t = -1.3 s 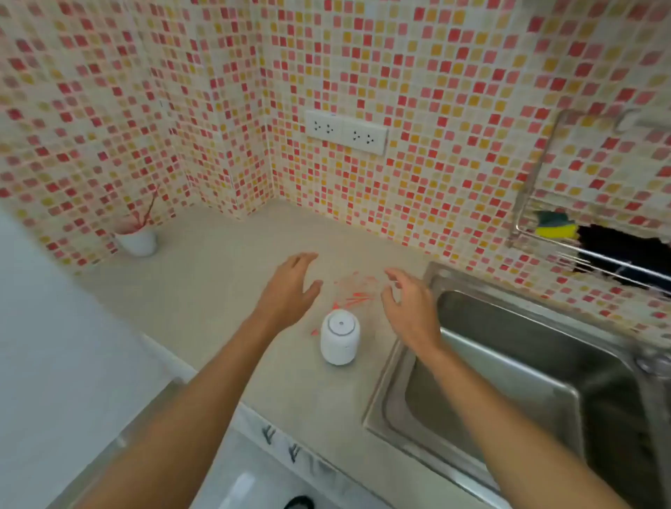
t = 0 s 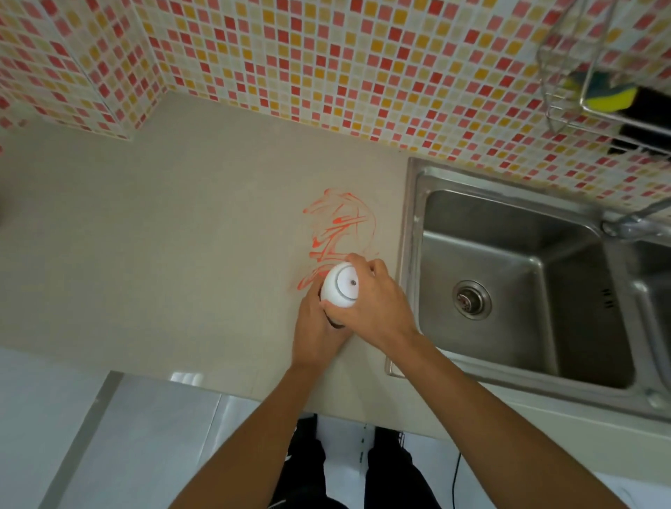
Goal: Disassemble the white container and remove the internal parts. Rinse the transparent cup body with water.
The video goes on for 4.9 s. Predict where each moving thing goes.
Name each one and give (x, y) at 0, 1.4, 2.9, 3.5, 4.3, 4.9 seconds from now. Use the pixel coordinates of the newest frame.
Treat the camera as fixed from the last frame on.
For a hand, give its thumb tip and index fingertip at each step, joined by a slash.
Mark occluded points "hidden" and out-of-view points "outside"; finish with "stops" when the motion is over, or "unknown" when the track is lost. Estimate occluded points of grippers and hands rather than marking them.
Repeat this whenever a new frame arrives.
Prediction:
white cylindrical container shell: (341, 287) (412, 270) (328, 292) stops
transparent plastic cup body: (334, 319) (328, 292) (480, 308) (468, 323) (503, 296) (639, 226)
left hand: (363, 311)/(335, 272) (354, 311)/(315, 274) (492, 339)/(471, 287) (464, 340)/(464, 304) (499, 319)/(500, 277) (642, 252)/(630, 203)
right hand: (322, 302)/(347, 253) (417, 279)/(430, 266) (517, 359)/(525, 342) (543, 363)/(543, 354) (559, 357)/(546, 344) (669, 238)/(657, 239)

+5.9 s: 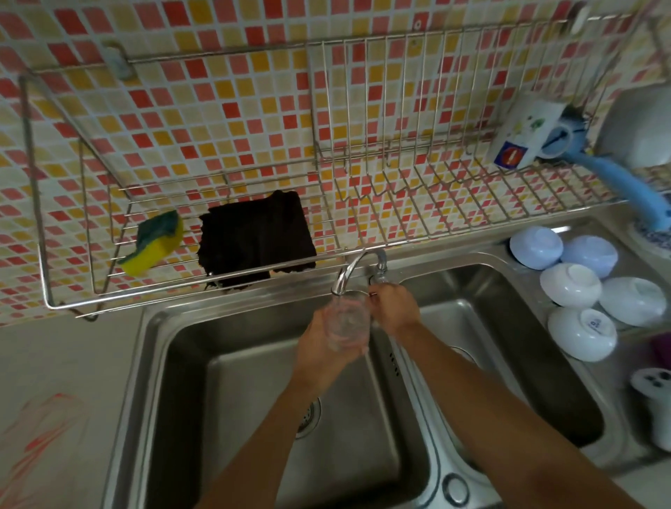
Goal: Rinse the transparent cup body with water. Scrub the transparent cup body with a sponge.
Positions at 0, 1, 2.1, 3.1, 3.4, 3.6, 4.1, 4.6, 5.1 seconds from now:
transparent plastic cup body: (347, 320) (336, 325) (317, 379) (261, 391) (194, 410) (154, 411) (94, 392) (140, 387) (163, 378)
yellow and green sponge: (153, 242) (153, 242) (153, 242) (153, 242) (153, 242) (153, 242) (157, 232) (160, 375) (163, 414)
left hand: (366, 346)/(348, 311) (359, 349)/(338, 307) (327, 401)/(308, 364) (255, 420)/(244, 373) (206, 434)/(171, 399) (168, 428)/(137, 397) (104, 419)/(60, 370) (147, 422)/(116, 354) (162, 408)/(144, 354)
right hand: (370, 297)/(370, 300) (398, 292)/(397, 285) (406, 373)/(397, 341) (375, 369)/(373, 349) (235, 351)/(227, 330) (133, 252)/(129, 239) (144, 236)/(176, 195) (157, 377)/(145, 363) (177, 426)/(152, 411)

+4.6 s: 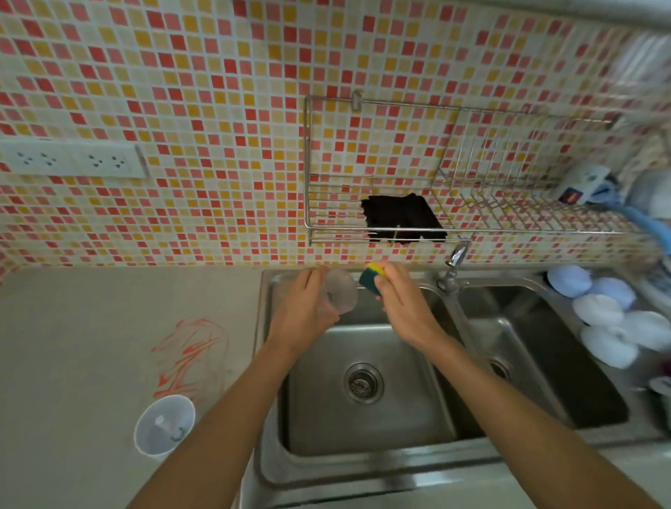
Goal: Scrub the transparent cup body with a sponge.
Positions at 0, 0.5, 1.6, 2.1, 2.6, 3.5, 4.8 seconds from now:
transparent plastic cup body: (339, 292) (357, 287) (372, 282) (365, 284) (371, 293) (367, 285) (367, 295)
yellow and green sponge: (372, 277) (364, 305) (382, 294) (374, 300) (381, 311) (374, 297) (387, 304)
left hand: (339, 316)/(328, 268) (351, 309)/(350, 269) (374, 307)/(368, 258) (373, 308)/(359, 262) (376, 316)/(367, 272) (382, 309)/(354, 267) (377, 322)/(367, 273)
right hand: (375, 276)/(363, 269) (374, 313)/(361, 300) (389, 300)/(382, 298) (385, 305)/(371, 292) (386, 307)/(372, 301) (388, 304)/(375, 298) (390, 316)/(376, 306)

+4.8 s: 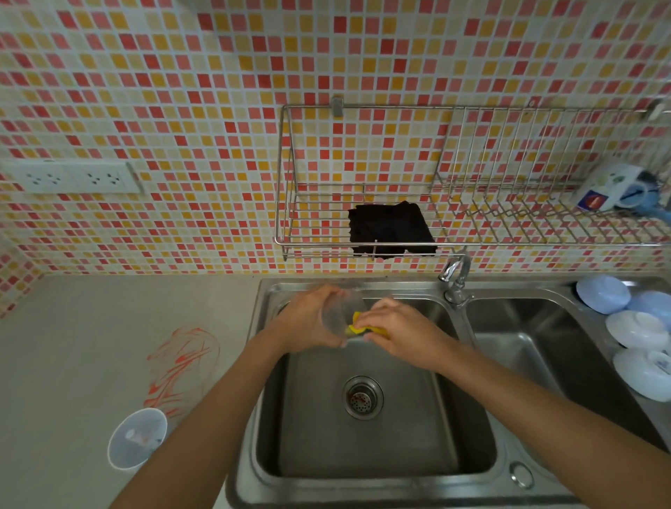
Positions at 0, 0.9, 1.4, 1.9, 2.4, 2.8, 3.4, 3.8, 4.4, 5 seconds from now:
transparent plastic cup body: (342, 314) (339, 304) (339, 310) (334, 306) (335, 312) (341, 319) (331, 327) (315, 339) (329, 318) (344, 321)
yellow and green sponge: (363, 324) (353, 293) (351, 309) (351, 310) (350, 311) (349, 330) (339, 337) (327, 351) (336, 328) (350, 331)
left hand: (349, 343)/(344, 290) (343, 329)/(337, 279) (342, 333)/(344, 279) (343, 336)/(333, 280) (343, 336)/(338, 288) (342, 347)/(342, 295) (329, 361)/(337, 300) (311, 371)/(322, 308) (336, 344)/(318, 300) (353, 339)/(346, 306)
right hand: (364, 338)/(350, 326) (371, 309)/(349, 305) (371, 318)/(350, 317) (363, 320)/(352, 321) (365, 336)/(344, 330) (365, 344)/(342, 335) (358, 351)/(332, 345) (346, 367)/(321, 356) (344, 346)/(333, 340) (364, 340)/(344, 337)

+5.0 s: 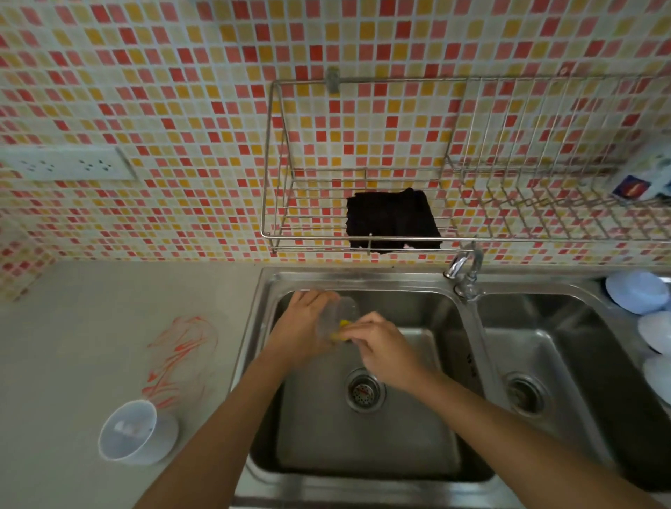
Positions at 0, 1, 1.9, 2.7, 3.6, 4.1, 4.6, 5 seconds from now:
transparent plastic cup body: (337, 319) (334, 335) (343, 329) (353, 331) (346, 332) (343, 356) (340, 360) (321, 344)
yellow and green sponge: (343, 330) (349, 342) (353, 317) (366, 323) (359, 336) (349, 342) (345, 359) (353, 345)
left hand: (345, 339)/(340, 302) (335, 360)/(339, 308) (352, 356)/(350, 304) (357, 361)/(354, 305) (355, 363)/(346, 307) (352, 386)/(346, 328) (349, 390)/(345, 335) (325, 370)/(316, 319)
right hand: (358, 339)/(336, 335) (368, 357)/(348, 349) (370, 334)/(352, 330) (386, 343)/(366, 336) (372, 352)/(358, 345) (368, 371)/(352, 363) (357, 374)/(338, 373) (370, 360)/(348, 348)

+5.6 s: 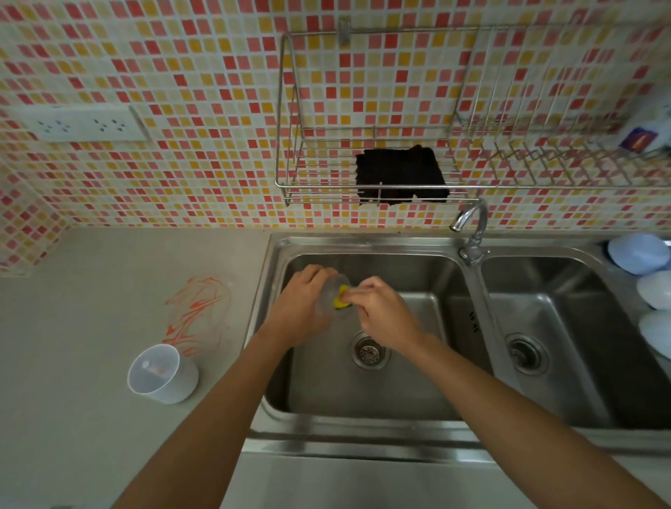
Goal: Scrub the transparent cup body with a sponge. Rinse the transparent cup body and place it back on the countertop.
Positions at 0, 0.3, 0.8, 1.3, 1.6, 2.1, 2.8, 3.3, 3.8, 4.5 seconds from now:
transparent plastic cup body: (333, 295) (315, 290) (287, 285) (298, 282) (305, 285) (336, 278) (314, 256) (373, 266) (429, 257) (446, 260)
yellow and green sponge: (343, 297) (321, 304) (342, 299) (361, 297) (341, 283) (361, 253) (325, 166) stops
left hand: (335, 316)/(335, 270) (319, 313)/(316, 268) (296, 312)/(286, 257) (311, 311)/(300, 260) (314, 315)/(306, 264) (348, 307)/(331, 257) (325, 283)/(312, 233) (391, 292)/(371, 249) (446, 277)/(418, 239) (462, 280)/(443, 248)
right hand: (359, 306)/(339, 302) (332, 310)/(315, 303) (343, 304)/(337, 294) (353, 289)/(354, 286) (338, 289)/(333, 282) (366, 263)/(358, 251) (331, 139)/(331, 152) (469, 256)/(465, 255) (462, 279)/(450, 264) (467, 283)/(448, 258)

